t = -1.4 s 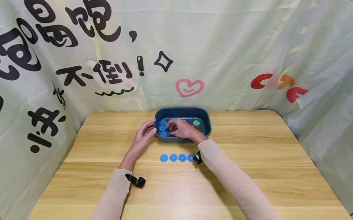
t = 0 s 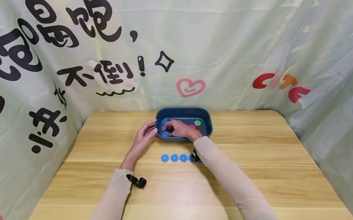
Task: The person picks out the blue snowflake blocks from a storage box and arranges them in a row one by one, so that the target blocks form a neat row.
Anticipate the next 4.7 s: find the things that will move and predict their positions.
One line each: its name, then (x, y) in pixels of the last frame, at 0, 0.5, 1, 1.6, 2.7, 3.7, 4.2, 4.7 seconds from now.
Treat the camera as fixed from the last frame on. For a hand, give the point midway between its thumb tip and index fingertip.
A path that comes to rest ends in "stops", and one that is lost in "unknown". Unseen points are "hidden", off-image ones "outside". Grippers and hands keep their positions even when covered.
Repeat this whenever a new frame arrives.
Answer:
blue snowflake block: (165, 134) (167, 130) (173, 126) (178, 123) (189, 133) (205, 146) (212, 149) (217, 151)
right hand: (168, 134) (170, 129) (174, 125) (179, 122) (191, 133) (207, 146) (214, 150) (219, 152)

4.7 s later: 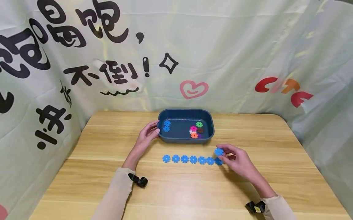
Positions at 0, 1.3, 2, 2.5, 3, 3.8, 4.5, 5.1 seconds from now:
blue snowflake block: (219, 152) (228, 160) stops
right hand: (221, 154) (230, 162) (230, 162) (224, 154) (206, 145) (183, 130) (172, 127) (168, 130)

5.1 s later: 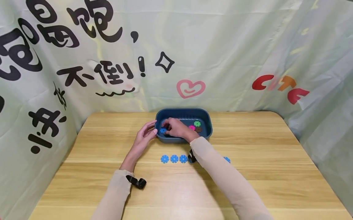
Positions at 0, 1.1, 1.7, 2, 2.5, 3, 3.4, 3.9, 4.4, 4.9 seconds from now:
blue snowflake block: (163, 131) (168, 128) (173, 125) (177, 128) (185, 133) (192, 135) (199, 139) (207, 143) (214, 149) (225, 155)
right hand: (166, 130) (170, 126) (174, 124) (178, 128) (187, 134) (194, 137) (201, 140) (209, 144) (216, 151) (228, 156)

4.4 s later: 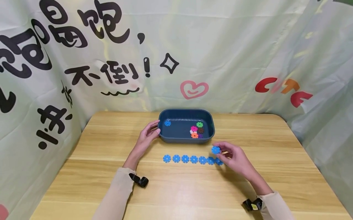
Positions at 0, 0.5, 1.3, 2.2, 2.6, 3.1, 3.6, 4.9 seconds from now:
blue snowflake block: (216, 150) (227, 156) (237, 162) stops
right hand: (218, 151) (230, 157) (240, 163) (240, 164) (239, 160) (229, 153) (215, 146) (190, 128)

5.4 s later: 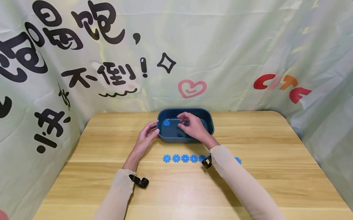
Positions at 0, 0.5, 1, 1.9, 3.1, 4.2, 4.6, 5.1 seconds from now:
blue snowflake block: (167, 123) (167, 123) (167, 123) (167, 125) (171, 122) (180, 129) (185, 130) (191, 135)
right hand: (180, 121) (172, 120) (169, 121) (169, 125) (172, 120) (181, 129) (185, 131) (192, 136)

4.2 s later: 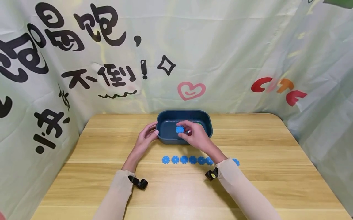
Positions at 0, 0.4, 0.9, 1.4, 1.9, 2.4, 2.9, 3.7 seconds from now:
blue snowflake block: (180, 130) (184, 131) (190, 136) (197, 142) (210, 147) (226, 153) (237, 158) (245, 163)
right hand: (180, 130) (184, 132) (191, 137) (199, 143) (213, 148) (229, 155) (240, 160) (248, 164)

